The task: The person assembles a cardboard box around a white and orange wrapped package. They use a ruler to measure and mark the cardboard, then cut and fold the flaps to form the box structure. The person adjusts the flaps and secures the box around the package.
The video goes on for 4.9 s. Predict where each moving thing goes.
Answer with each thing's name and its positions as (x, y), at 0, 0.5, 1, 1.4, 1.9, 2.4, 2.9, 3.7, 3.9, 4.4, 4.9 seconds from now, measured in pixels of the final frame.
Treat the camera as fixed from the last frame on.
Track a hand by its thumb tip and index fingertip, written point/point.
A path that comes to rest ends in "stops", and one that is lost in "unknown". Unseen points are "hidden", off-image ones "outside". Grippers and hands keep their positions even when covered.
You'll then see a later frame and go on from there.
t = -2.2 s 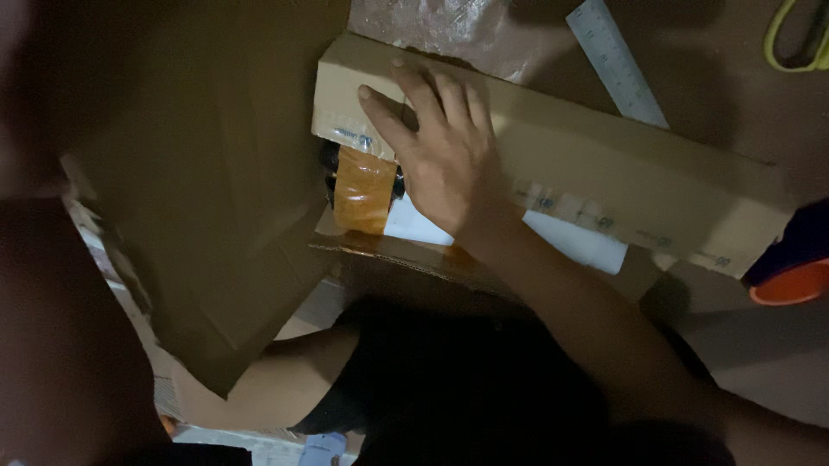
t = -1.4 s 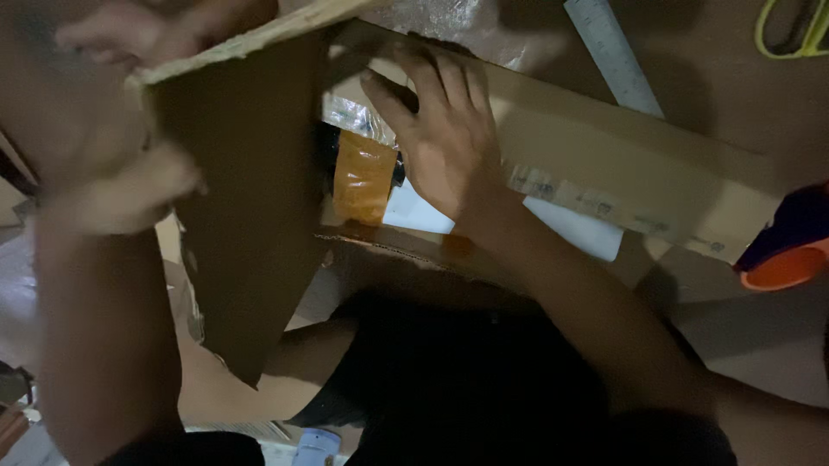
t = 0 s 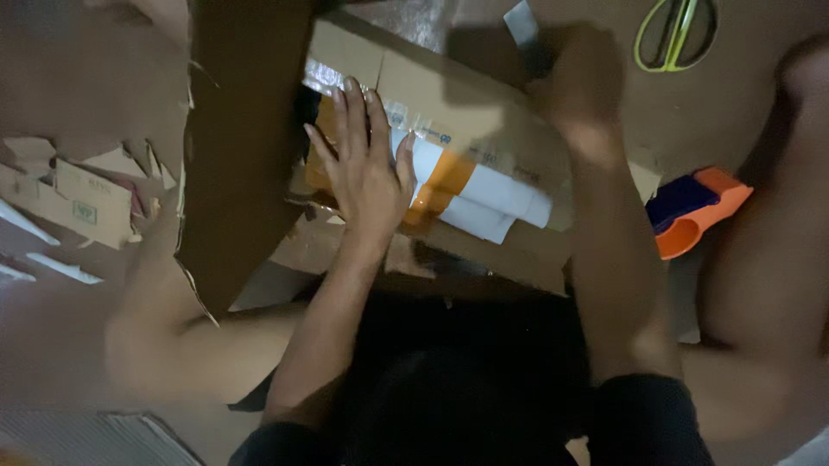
brown cardboard box: (402, 142) (403, 142) (402, 138) (402, 136) (403, 135) (386, 147) (380, 144) (366, 147) (365, 150) (354, 143) (359, 112)
white package with orange tape: (438, 185) (438, 185) (438, 185) (438, 185) (438, 185) (438, 185) (438, 185) (438, 185) (438, 185) (450, 162) (457, 124)
steel ruler: (538, 52) (530, 58) (541, 64) (644, 33) (600, 156) (462, 121) (447, 114) (444, 116) (440, 114) (423, 113) (375, 78)
left hand: (406, 134)/(368, 94) (409, 133)/(372, 92) (410, 135)/(373, 94) (410, 133)/(372, 89) (412, 136)/(374, 87) (397, 151)/(362, 104) (124, 164)/(110, 71) (131, 54)/(176, 42) (103, 57)/(149, 46) (42, 54)/(84, 45) (93, 66)/(110, 68)
right hand: (530, 74)/(549, 43) (544, 83)/(540, 50) (552, 79)/(557, 62) outside (536, 118)/(550, 60) (371, 100)/(361, 49) (374, 98)/(348, 49) (359, 89)/(346, 50) (353, 88)/(339, 50) (351, 79)/(320, 36) (331, 70)/(289, 31)

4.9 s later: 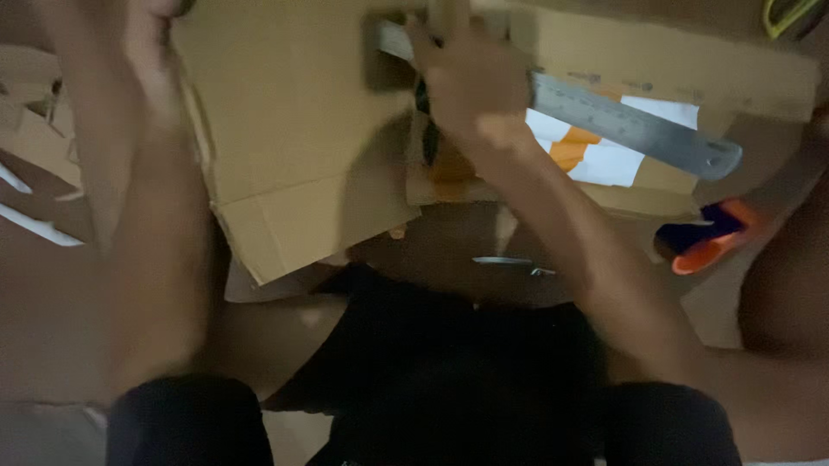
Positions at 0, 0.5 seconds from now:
brown cardboard box: (447, 110) (470, 70)
white package with orange tape: (567, 145) (593, 58)
left hand: outside/(189, 5) (222, 62)/(245, 56)
right hand: (446, 66)/(417, 18) (422, 60)/(394, 20)

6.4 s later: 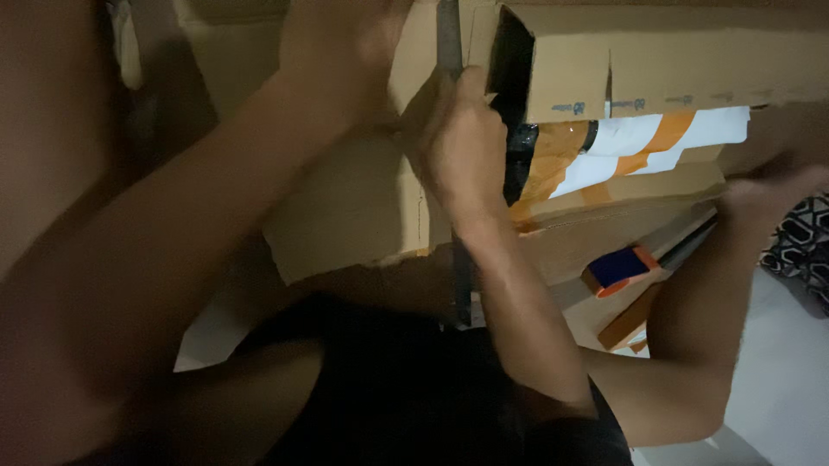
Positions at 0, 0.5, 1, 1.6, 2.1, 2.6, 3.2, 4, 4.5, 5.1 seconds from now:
brown cardboard box: hidden hidden hidden (505, 118) (509, 123) (510, 113) (511, 107) (509, 97) (496, 96) (502, 91)
steel ruler: (456, 162) (455, 214) (457, 204) (461, 203) (460, 173) (462, 135) (464, 113) (456, 121) (483, 247) (483, 125)
right hand: (429, 103)/(460, 90) (447, 181)/(456, 170) (451, 155)/(454, 145) (442, 140)/(459, 114) (453, 78)/(457, 67) (451, 41)/(461, 13) outside outside (476, 240)/(481, 235) (454, 180)/(476, 158)

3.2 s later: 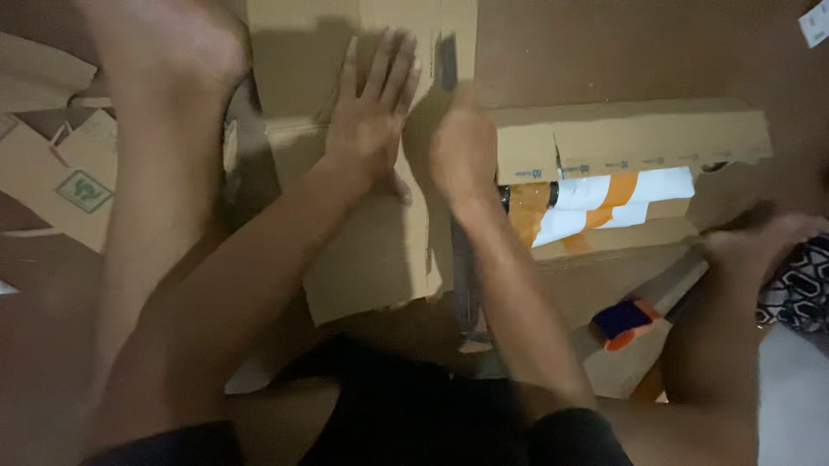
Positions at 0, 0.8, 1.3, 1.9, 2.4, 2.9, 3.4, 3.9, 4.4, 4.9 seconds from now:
brown cardboard box: (492, 181) (491, 174) (482, 174) (485, 171) (486, 179) (497, 186) (497, 191) (521, 203) (545, 205) (514, 189)
steel ruler: (457, 188) (452, 194) (482, 296) (471, 200) (441, 133) (445, 143) (442, 140) (438, 142) (430, 132) (471, 170)
left hand: (399, 197)/(416, 56) (395, 195)/(418, 59) (400, 180)/(392, 66) (335, 146)/(266, 102) (326, 146)/(279, 118) (324, 151)/(278, 110) (342, 160)/(297, 118) (404, 190)/(397, 138) (437, 176)/(419, 114) (383, 169)/(375, 116)
right hand: (440, 110)/(448, 91) (425, 94)/(444, 89) (474, 287)/(478, 284) (452, 238)/(469, 221) (434, 144)/(448, 146) (438, 147)/(453, 144) (438, 146)/(450, 143) (436, 151)/(442, 143) (418, 142)/(429, 135) (466, 191)/(464, 190)

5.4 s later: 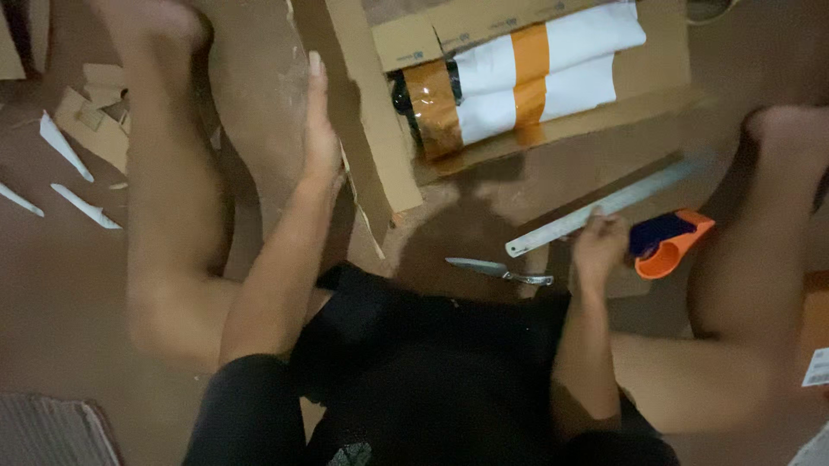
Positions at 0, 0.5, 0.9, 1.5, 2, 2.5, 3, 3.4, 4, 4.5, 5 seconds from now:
brown cardboard box: (453, 91) (456, 92) (437, 101) (478, 101) (492, 94) (493, 101) (503, 82) (488, 82) (484, 77) (487, 77) (501, 68)
white package with orange tape: (525, 84) (524, 87) (513, 90) (527, 94) (547, 88) (549, 91) (576, 65) (559, 63) (557, 62) (560, 56) (574, 44)
steel ruler: (602, 207) (595, 207) (622, 188) stops
left hand: (316, 68)/(325, 60) (322, 96)/(321, 77) (323, 136)/(349, 134) (377, 139)/(362, 118) (413, 122)/(366, 85) (426, 116)/(384, 95) (452, 100)/(432, 92) (438, 117)/(424, 117) (430, 120)/(422, 123) (442, 122)/(426, 118) (449, 119)/(435, 117)
right hand: (600, 209)/(600, 214) (574, 216)/(585, 220) (536, 172)/(548, 137) (442, 110)/(428, 73) (449, 112)/(444, 78) (604, 147)/(629, 119) (525, 196)/(504, 172) (507, 174)/(488, 165) (482, 161)/(469, 153) (475, 161)/(468, 151) (481, 157)/(479, 145)

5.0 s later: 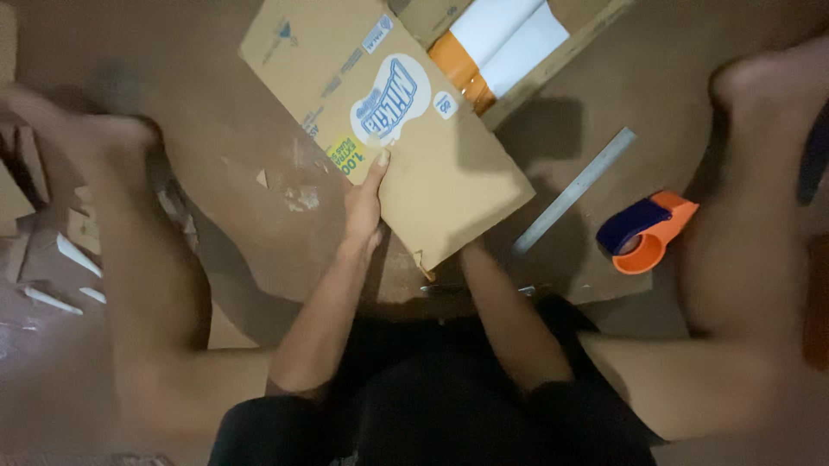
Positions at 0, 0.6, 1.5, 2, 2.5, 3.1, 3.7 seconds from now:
brown cardboard box: (427, 91) (406, 89) (337, 191) (465, 118) (528, 136) (330, 131) (211, 133)
white package with orange tape: (495, 45) (326, 18) (360, 11) (401, 2) (535, 55) (313, 122) hidden
left hand: (383, 158)/(378, 154) (373, 140)/(414, 117) (370, 180)/(422, 140) (344, 182)/(382, 139) (367, 207)/(412, 145) (363, 188)/(414, 170) (350, 195)/(402, 186)
right hand: (430, 184)/(436, 165) (386, 212)/(456, 155) (366, 357)/(454, 322) (407, 336)/(465, 285) (484, 375)/(560, 283) (498, 110)/(440, 59) (450, 78)/(426, 37)

